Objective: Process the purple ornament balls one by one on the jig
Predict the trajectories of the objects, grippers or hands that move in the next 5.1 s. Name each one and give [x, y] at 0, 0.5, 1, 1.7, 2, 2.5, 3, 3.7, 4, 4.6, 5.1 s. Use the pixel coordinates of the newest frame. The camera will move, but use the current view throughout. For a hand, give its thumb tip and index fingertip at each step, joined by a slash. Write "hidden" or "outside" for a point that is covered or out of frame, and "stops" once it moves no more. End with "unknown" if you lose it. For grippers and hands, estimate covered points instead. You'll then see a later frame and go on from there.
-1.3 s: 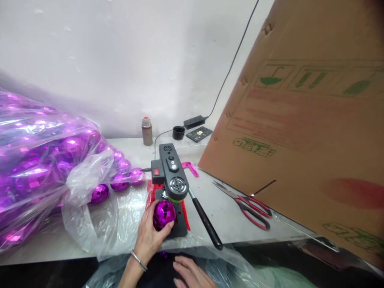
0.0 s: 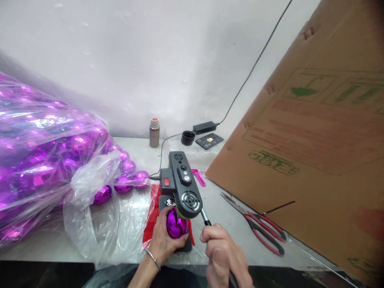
purple faceted ornament ball: [177, 224] [177, 223] [177, 223] [178, 222] [178, 222] [173, 232] hidden hidden hidden hidden hidden
purple faceted ornament ball: [141, 180] [141, 180] [141, 180] [141, 180] [141, 180] [141, 180] [139, 180] [142, 207] [158, 215] [176, 229] [173, 224]
black-handled jig lever: [218, 250] [219, 252] [218, 253] [217, 253] [207, 250] [227, 247] [219, 250] [226, 246] stops
left hand: [184, 234]/[172, 209] [184, 232]/[173, 208] [183, 232]/[172, 208] [183, 232]/[173, 207] [185, 232]/[173, 207] [180, 247]/[166, 217] [142, 184]/[136, 171] [134, 200]/[144, 199] [156, 213]/[152, 205] [178, 240]/[168, 216] [177, 233]/[166, 211]
right hand: [216, 245]/[204, 259] [216, 247]/[204, 261] [215, 246]/[204, 261] [215, 245]/[202, 262] [207, 252]/[193, 260] [222, 225]/[213, 253] [213, 235]/[206, 259] [223, 223]/[213, 257] [224, 224]/[213, 257] [222, 227]/[212, 258] [224, 228]/[212, 258]

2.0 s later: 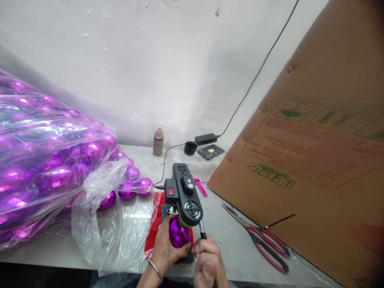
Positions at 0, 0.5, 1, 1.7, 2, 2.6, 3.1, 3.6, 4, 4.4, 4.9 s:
purple faceted ornament ball: [179, 232] [174, 243] hidden hidden hidden hidden hidden hidden hidden hidden hidden
purple faceted ornament ball: [145, 187] [145, 187] [143, 186] [146, 213] [161, 222] [178, 238] [175, 232] stops
black-handled jig lever: [209, 258] [229, 250] [221, 255] [227, 248] [228, 249] [229, 252] [228, 251] [227, 254] [222, 257] stops
left hand: [186, 243]/[174, 216] [181, 260]/[167, 226] [145, 191]/[139, 178] [138, 206]/[147, 206] [159, 220]/[154, 213] [179, 251]/[170, 225] [179, 243]/[167, 220] [180, 244]/[169, 218] stops
right hand: [209, 260]/[196, 268] [224, 230]/[215, 257] [216, 241]/[209, 265] [224, 228]/[216, 261] [225, 228]/[215, 260] [223, 231]/[215, 261] [226, 232]/[215, 261] [221, 238]/[214, 263] [222, 248]/[209, 269] [225, 250]/[208, 270] [224, 252]/[206, 271]

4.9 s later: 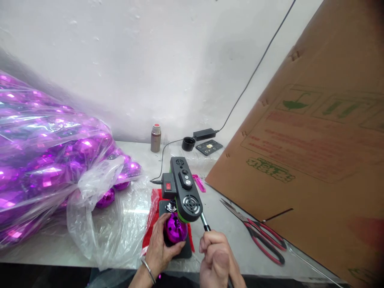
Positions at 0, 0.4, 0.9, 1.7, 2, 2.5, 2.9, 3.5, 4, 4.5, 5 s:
purple faceted ornament ball: [176, 229] [176, 228] [178, 226] [173, 265] hidden hidden hidden hidden hidden hidden hidden
purple faceted ornament ball: [105, 197] [105, 197] [105, 197] [105, 197] [112, 199] [122, 201] [160, 223] [159, 226] [171, 225] [177, 230] [177, 230]
black-handled jig lever: [217, 255] [216, 257] [210, 258] [221, 253] [217, 254] [221, 253] [225, 248] [224, 248] [224, 248] [224, 251] [219, 257]
left hand: [179, 241]/[169, 216] [179, 240]/[169, 215] [179, 240]/[170, 215] [173, 281]/[161, 239] [110, 193]/[109, 194] [120, 194]/[122, 193] [164, 222]/[153, 210] [156, 223]/[155, 214] [173, 233]/[162, 211] [183, 236]/[171, 214] [182, 236]/[171, 214]
right hand: [222, 250]/[203, 268] [222, 250]/[203, 266] [216, 255]/[197, 265] [217, 235]/[209, 262] [214, 236]/[208, 263] [217, 233]/[207, 258] [219, 228]/[208, 254] [216, 228]/[210, 254] [216, 230]/[208, 252] [217, 233]/[209, 254] [214, 243]/[204, 265]

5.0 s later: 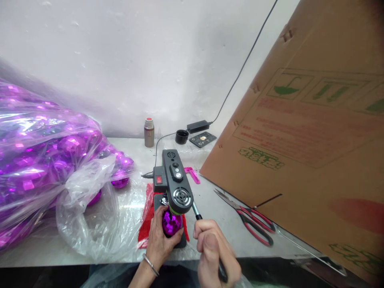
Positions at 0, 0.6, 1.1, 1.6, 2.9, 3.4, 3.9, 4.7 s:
purple faceted ornament ball: [119, 179] [119, 179] [119, 179] [119, 179] [119, 179] [127, 182] [139, 194] [167, 220]
black-handled jig lever: [209, 246] [208, 248] [209, 248] [208, 247] hidden [208, 242] [213, 238] [214, 241]
left hand: [178, 227]/[167, 207] [177, 227]/[167, 207] [178, 226]/[167, 207] [178, 226]/[168, 207] [120, 175]/[115, 174] [127, 176]/[125, 176] unknown
right hand: [205, 234]/[196, 255] [207, 240]/[195, 257] [206, 239]/[195, 256] [212, 240]/[194, 258] unknown

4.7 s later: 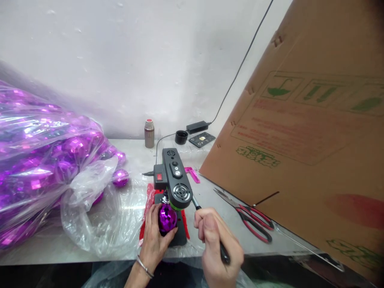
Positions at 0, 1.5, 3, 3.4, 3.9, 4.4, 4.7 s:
purple faceted ornament ball: [167, 218] [170, 216] [169, 217] [169, 220] [163, 251] hidden hidden
black-handled jig lever: [212, 233] [208, 238] [204, 241] [212, 230] [206, 233] [207, 239] [207, 238]
left hand: [171, 224]/[161, 205] [179, 226]/[166, 205] [179, 224]/[166, 205] [178, 227]/[166, 205] [128, 190]/[121, 185] [132, 170]/[125, 168] [134, 173]/[124, 170]
right hand: [206, 217]/[197, 239] [209, 231]/[196, 249] [208, 237]/[190, 252] [209, 215]/[199, 240] [204, 223]/[197, 246] stops

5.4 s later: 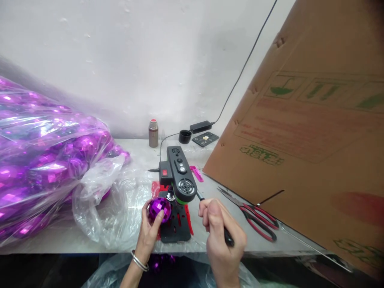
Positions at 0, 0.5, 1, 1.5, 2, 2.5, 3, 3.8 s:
purple faceted ornament ball: [159, 210] [172, 214] [176, 216] [176, 215] [170, 213] [175, 223] [176, 215] [177, 215]
black-handled jig lever: [215, 220] [215, 223] [216, 221] [216, 221] [216, 221] [216, 222] [217, 223] [213, 232]
left hand: [160, 207]/[152, 199] [176, 221]/[165, 202] [181, 224]/[169, 202] [181, 223]/[169, 202] [174, 220]/[160, 202] [176, 232]/[169, 215] [180, 226]/[171, 203] [182, 225]/[172, 203]
right hand: [211, 202]/[204, 229] [210, 207]/[206, 231] [211, 202]/[205, 228] [212, 203]/[205, 230] [212, 203]/[205, 229] [212, 205]/[203, 230] [214, 205]/[205, 232] [210, 222]/[201, 240]

